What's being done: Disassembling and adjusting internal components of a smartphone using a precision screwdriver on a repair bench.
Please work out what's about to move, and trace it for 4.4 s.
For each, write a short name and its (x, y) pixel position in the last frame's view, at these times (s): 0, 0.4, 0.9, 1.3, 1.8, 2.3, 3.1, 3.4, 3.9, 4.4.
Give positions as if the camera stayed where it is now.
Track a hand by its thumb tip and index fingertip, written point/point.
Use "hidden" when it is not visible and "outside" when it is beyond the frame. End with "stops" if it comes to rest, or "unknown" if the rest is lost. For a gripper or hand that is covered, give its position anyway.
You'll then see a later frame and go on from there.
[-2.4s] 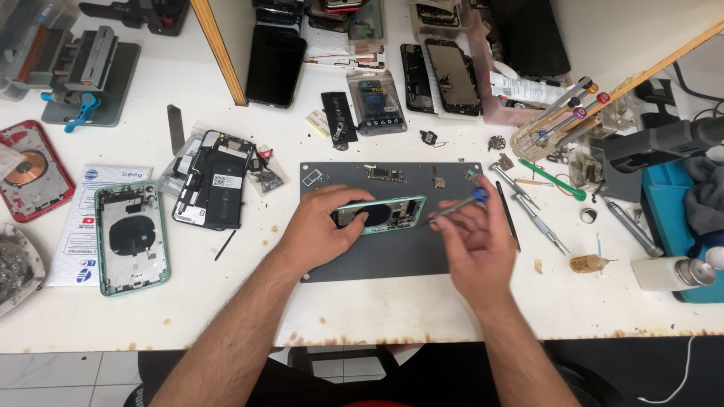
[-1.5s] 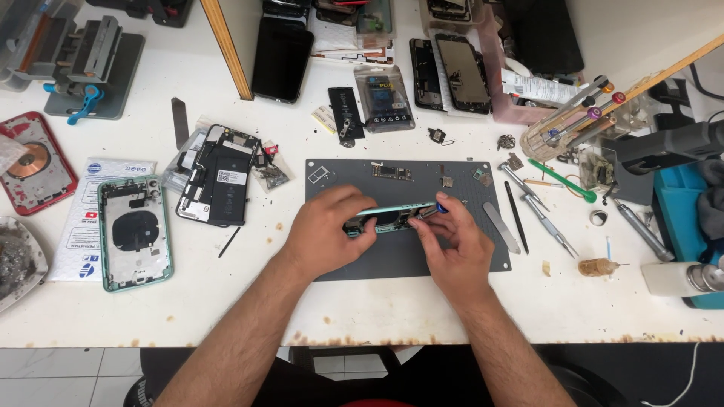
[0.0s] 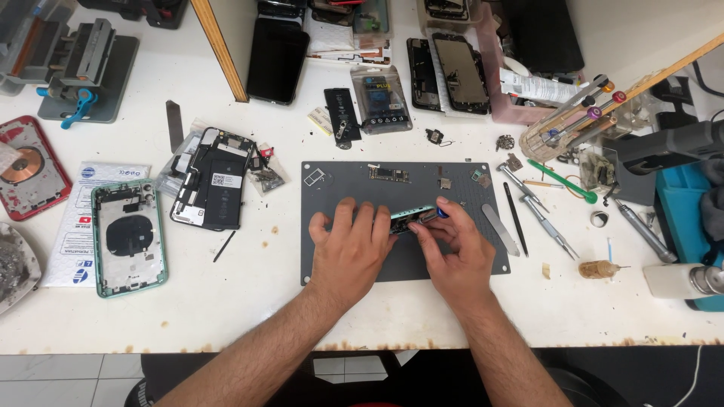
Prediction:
silver precision screwdriver with blue cap: (428, 216) (428, 216) (428, 216) (419, 219) (417, 213) (423, 212) (425, 211) (422, 216) (433, 216) (513, 205)
right hand: (421, 229)/(442, 200) (422, 229)/(445, 200) (421, 228)/(443, 200) (415, 224)/(427, 200) (415, 218)/(421, 195) (421, 217)/(429, 193) (418, 221)/(433, 190) (413, 229)/(428, 194) (423, 228)/(446, 196) (500, 217)/(559, 179)

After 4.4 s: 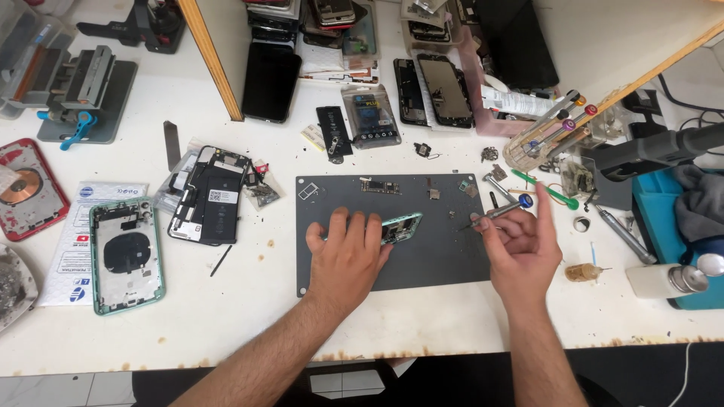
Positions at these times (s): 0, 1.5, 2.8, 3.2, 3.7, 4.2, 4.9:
mint green phone housing with internal components: (391, 230) (391, 230) (388, 226) (389, 224) (382, 219) (377, 237) (377, 240)
silver precision screwdriver with blue cap: (498, 211) (517, 208) (508, 232) (508, 231) (503, 215) (515, 223) (515, 223)
left hand: (385, 245)/(371, 221) (387, 244)/(372, 220) (389, 244)/(368, 217) (372, 233)/(366, 214) (368, 226)/(367, 215) (380, 232)/(376, 227) (378, 236)/(379, 230)
right hand: (486, 223)/(539, 185) (511, 216)/(514, 201) (516, 244)/(515, 230) (512, 241)/(516, 227) (489, 231)/(493, 214) (433, 224)/(430, 206) (408, 214)/(405, 200)

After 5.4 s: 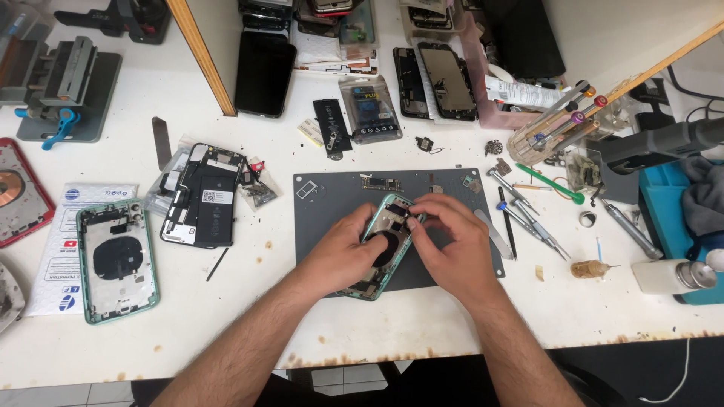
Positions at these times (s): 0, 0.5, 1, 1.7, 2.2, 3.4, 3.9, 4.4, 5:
mint green phone housing with internal components: (382, 246) (379, 247) (380, 241) (377, 241) (378, 243) (379, 242) (377, 240) (375, 239) (369, 232)
small black flex cable part: hidden hidden hidden hidden hidden hidden hidden (412, 219) (456, 200)
left hand: (381, 237)/(387, 231) (390, 215)/(402, 208) (384, 191)/(398, 208) (385, 196)/(400, 197) (378, 196)/(402, 201) (387, 199)/(413, 204) (388, 195)/(408, 199) (378, 191)/(390, 197) (385, 172)/(384, 200)
right hand: (411, 222)/(410, 208) (435, 218)/(430, 196) (423, 225)/(421, 197) (411, 239)/(420, 193) (418, 222)/(425, 192) (417, 214)/(415, 212) (417, 219)/(415, 215) (415, 222)/(415, 220) (471, 198)/(478, 190)

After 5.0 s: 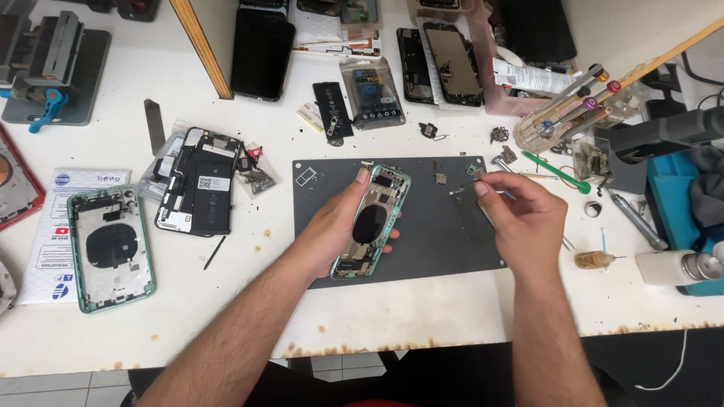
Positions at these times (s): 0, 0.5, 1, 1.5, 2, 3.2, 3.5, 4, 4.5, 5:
mint green phone housing with internal components: (371, 222) (371, 224) (372, 224) (377, 230) stops
left hand: (389, 159)/(386, 189) (386, 160)/(387, 186) (384, 162)/(387, 183) (408, 166)/(401, 198) (385, 172)/(391, 188) (385, 188)/(409, 180) (387, 189)/(407, 181) (392, 187)/(403, 186) (372, 183)/(410, 195) (375, 189)/(409, 200)
right hand: (476, 187)/(484, 179) (483, 199)/(486, 189) (480, 193)/(477, 185) (430, 211)/(425, 189) (412, 214)/(409, 193) (400, 236)/(405, 186) (396, 240)/(406, 186) (392, 247)/(409, 194) (426, 233)/(444, 183) (434, 240)/(439, 209)

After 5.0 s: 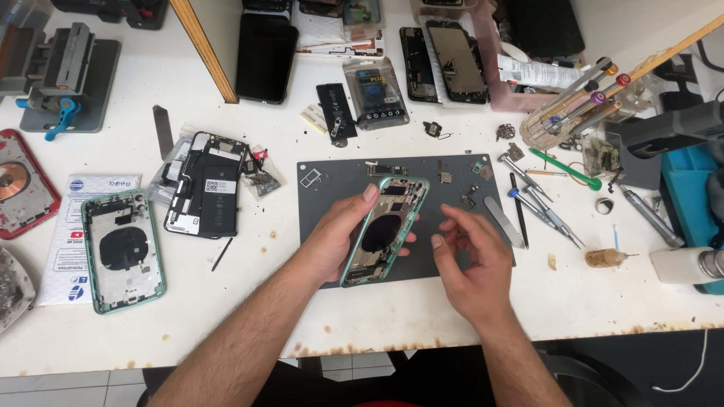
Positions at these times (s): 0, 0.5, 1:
mint green phone housing with internal components: (384, 232) (388, 242) (389, 245)
left hand: (377, 190)/(412, 200) (396, 209)/(413, 216) (398, 211)/(415, 206)
right hand: (438, 240)/(442, 208) (419, 237)/(431, 210) (416, 224)/(424, 205)

